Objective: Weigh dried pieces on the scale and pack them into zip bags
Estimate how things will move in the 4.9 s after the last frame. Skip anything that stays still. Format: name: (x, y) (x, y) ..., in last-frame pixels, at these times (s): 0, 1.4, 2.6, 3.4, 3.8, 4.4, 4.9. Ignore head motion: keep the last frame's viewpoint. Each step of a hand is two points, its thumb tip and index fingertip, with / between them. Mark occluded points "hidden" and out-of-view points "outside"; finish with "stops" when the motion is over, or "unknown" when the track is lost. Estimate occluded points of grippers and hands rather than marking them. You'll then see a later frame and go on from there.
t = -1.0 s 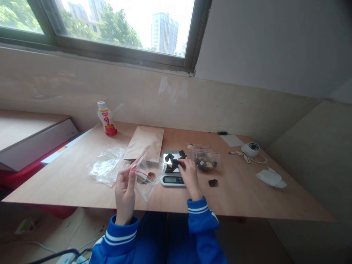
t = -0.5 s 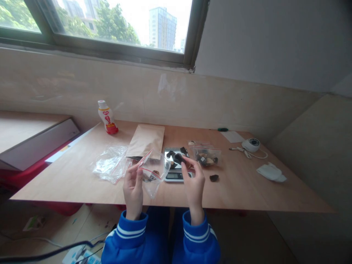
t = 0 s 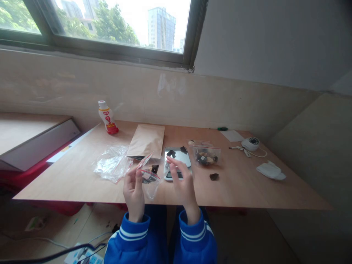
clear zip bag with red seal and dried pieces: (149, 176) (132, 178) (137, 178) (144, 177) (146, 179) (154, 181) (153, 177)
dark dried piece: (155, 169) (140, 174) hidden hidden hidden hidden hidden
left hand: (140, 172)/(140, 167) (116, 174)/(117, 171) (118, 174)/(120, 172) (127, 173)/(129, 170) (130, 170)/(137, 165) (124, 171)/(141, 169) (137, 172)/(139, 170)
right hand: (173, 165)/(167, 158) (172, 155)/(168, 152) (185, 152)/(182, 147) (180, 159)/(177, 156) (191, 164)/(184, 159) (170, 168)/(172, 172) (178, 170)/(175, 172)

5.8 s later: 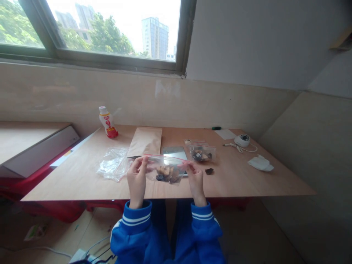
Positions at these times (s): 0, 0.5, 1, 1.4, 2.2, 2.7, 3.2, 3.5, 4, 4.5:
clear zip bag with red seal and dried pieces: (166, 169) (173, 171) (174, 171) (175, 172) (175, 171) (174, 174) (177, 174) (176, 175) (175, 173) (174, 177)
left hand: (147, 158)/(149, 158) (152, 162)/(154, 161) (153, 164)/(153, 164) (153, 164)/(153, 165) (155, 167)/(156, 166) (152, 170)/(152, 170) (158, 168)/(159, 167) (158, 167)/(158, 168) (162, 168)/(161, 165) (160, 170)/(158, 169)
right hand: (184, 164)/(181, 164) (193, 162)/(188, 161) (194, 164)/(194, 164) (197, 163)/(197, 164) (196, 164)/(195, 163) (195, 165)/(193, 164) (194, 166)/(193, 166) (195, 166)/(193, 166) (188, 166)/(186, 162) (187, 166)/(184, 166)

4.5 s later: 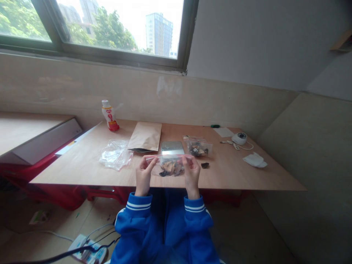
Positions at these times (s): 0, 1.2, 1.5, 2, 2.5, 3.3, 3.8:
right hand: (183, 157)/(181, 157) (180, 158)/(178, 159) (179, 159)/(177, 157) (178, 160)/(178, 159) (174, 161)/(173, 160) (176, 160)/(175, 162) (173, 163)/(171, 162)

